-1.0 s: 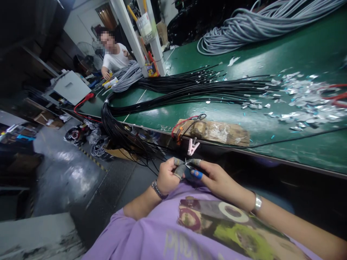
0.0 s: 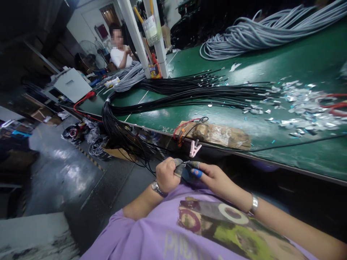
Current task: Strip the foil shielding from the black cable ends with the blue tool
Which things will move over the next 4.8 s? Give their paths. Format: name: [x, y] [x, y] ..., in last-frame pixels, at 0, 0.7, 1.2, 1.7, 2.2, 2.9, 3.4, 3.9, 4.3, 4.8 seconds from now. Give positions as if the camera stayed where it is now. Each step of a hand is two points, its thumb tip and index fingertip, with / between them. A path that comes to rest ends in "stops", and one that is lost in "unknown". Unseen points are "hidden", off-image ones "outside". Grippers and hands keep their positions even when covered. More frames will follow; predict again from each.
black cable with foil-shielded end: [184, 163] [186, 163] [186, 163] [187, 163] [187, 163] [183, 169] [187, 171] stops
left hand: [181, 166]/[181, 165] [187, 164]/[182, 170] [179, 168]/[180, 173] [178, 169]/[180, 170] [178, 168]/[181, 168] [182, 167]/[180, 171] [182, 173]/[182, 175] [183, 175]/[182, 177] [191, 171]/[182, 177] [191, 173]/[184, 178]
right hand: [190, 169]/[182, 169] [191, 170]/[184, 172] [190, 169]/[191, 177] [189, 168]/[196, 178] [188, 168]/[195, 178] [198, 169]/[198, 174] [201, 167]/[203, 172] [198, 168]/[203, 174] [196, 170]/[202, 174] [195, 170]/[196, 166]

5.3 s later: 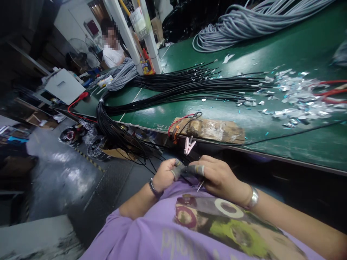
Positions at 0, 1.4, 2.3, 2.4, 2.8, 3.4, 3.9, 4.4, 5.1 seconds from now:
left hand: [189, 167]/[181, 173] [189, 167]/[183, 173] [191, 176]/[182, 174] [191, 174]/[183, 174] [191, 169]/[183, 173] [186, 179]/[185, 183] [182, 167]/[180, 171] [183, 167]/[181, 172] [178, 169]/[180, 170]
right hand: [195, 171]/[189, 174] [188, 162]/[195, 165] [192, 172]/[196, 170] [191, 171]/[196, 170] [193, 161]/[194, 164] [197, 175]/[195, 174] [191, 165]/[190, 163] [185, 167]/[188, 163] [188, 167]/[189, 162]

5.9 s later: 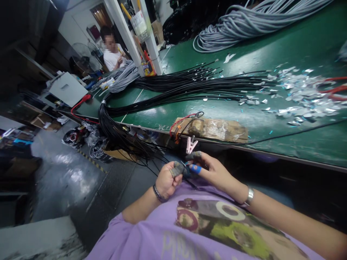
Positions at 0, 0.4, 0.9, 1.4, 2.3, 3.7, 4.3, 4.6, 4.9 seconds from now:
black cable with foil-shielded end: [185, 165] [185, 167] [183, 165] [186, 166] [188, 167] [188, 173] [187, 175] [187, 174] [185, 164]
left hand: [185, 166]/[178, 170] [187, 172]/[185, 173] [182, 164]/[174, 172] [184, 170]/[177, 172] [187, 168]/[181, 173] [187, 174]/[186, 175] [190, 179]/[186, 178] [186, 174]/[186, 175] [181, 167]/[181, 166]
right hand: [189, 165]/[189, 163] [188, 164]/[189, 168] [199, 167]/[191, 158] [198, 167]/[190, 167] [192, 162]/[191, 161] [194, 177]/[190, 183] [193, 180]/[189, 185] [191, 178]/[190, 183] [188, 169]/[188, 176]

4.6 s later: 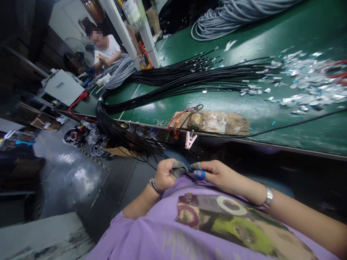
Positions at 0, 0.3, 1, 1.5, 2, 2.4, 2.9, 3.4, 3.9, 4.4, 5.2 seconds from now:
black cable with foil-shielded end: [187, 169] [184, 159] [183, 157] [184, 158] [184, 158] [184, 159] [180, 161] [188, 165] [188, 167] [188, 166] [189, 169]
left hand: [186, 170]/[185, 170] [181, 163]/[181, 162] [183, 158]/[178, 161] [189, 162]/[181, 162] [186, 161]/[180, 163] [186, 160]/[178, 164] [179, 160]/[175, 163] [189, 167]/[183, 169] [187, 168]/[183, 170] [188, 168]/[183, 170] [190, 171]/[184, 173]
right hand: [191, 173]/[190, 179] [188, 164]/[187, 171] [191, 162]/[183, 162] [189, 164]/[185, 167] [188, 163]/[186, 167] [189, 163]/[190, 171] [190, 160]/[192, 165] [187, 163]/[193, 165] [188, 162]/[197, 167] [189, 160]/[199, 164] [199, 166]/[194, 168]

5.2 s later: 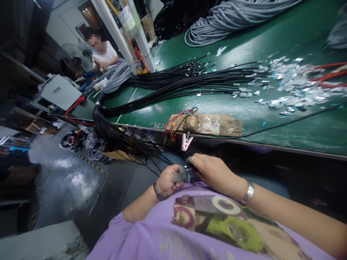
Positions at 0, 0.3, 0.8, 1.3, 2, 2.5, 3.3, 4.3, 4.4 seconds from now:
left hand: [187, 173]/[182, 175] [178, 167]/[177, 169] [195, 181]/[186, 180] [184, 172]/[180, 172] [183, 171]/[179, 172] [181, 170]/[178, 170] [184, 170]/[180, 171] [182, 169]/[178, 171] [184, 171]/[180, 174]
right hand: [196, 168]/[191, 169] [188, 162]/[192, 167] [183, 167]/[191, 169] [184, 166]/[192, 170] [185, 166]/[190, 171] [187, 164]/[187, 165] [187, 164]/[191, 167] [191, 172]/[191, 175] [189, 176]/[192, 178]

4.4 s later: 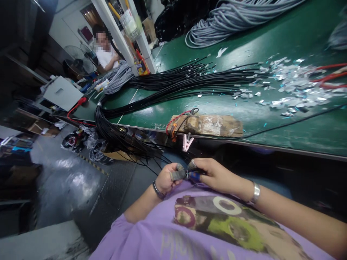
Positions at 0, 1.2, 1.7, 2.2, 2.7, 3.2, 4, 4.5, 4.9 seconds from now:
black cable with foil-shielded end: [186, 173] [186, 172] [189, 168] [190, 170] [189, 168] [190, 174] [176, 171] [185, 171] [185, 169]
left hand: [185, 172]/[181, 174] [187, 171]/[180, 173] [190, 171]/[184, 174] [191, 172]/[182, 175] [188, 170]/[182, 172] [194, 175]/[184, 176] [175, 168]/[170, 173] [189, 173]/[181, 175] [186, 169]/[181, 174]
right hand: [190, 176]/[193, 179] [186, 177]/[193, 177] [193, 173]/[196, 174] [196, 174]/[200, 174] [192, 169]/[199, 172] [194, 178]/[197, 182] [200, 166]/[215, 172] [188, 166]/[191, 171] [187, 168]/[190, 170]

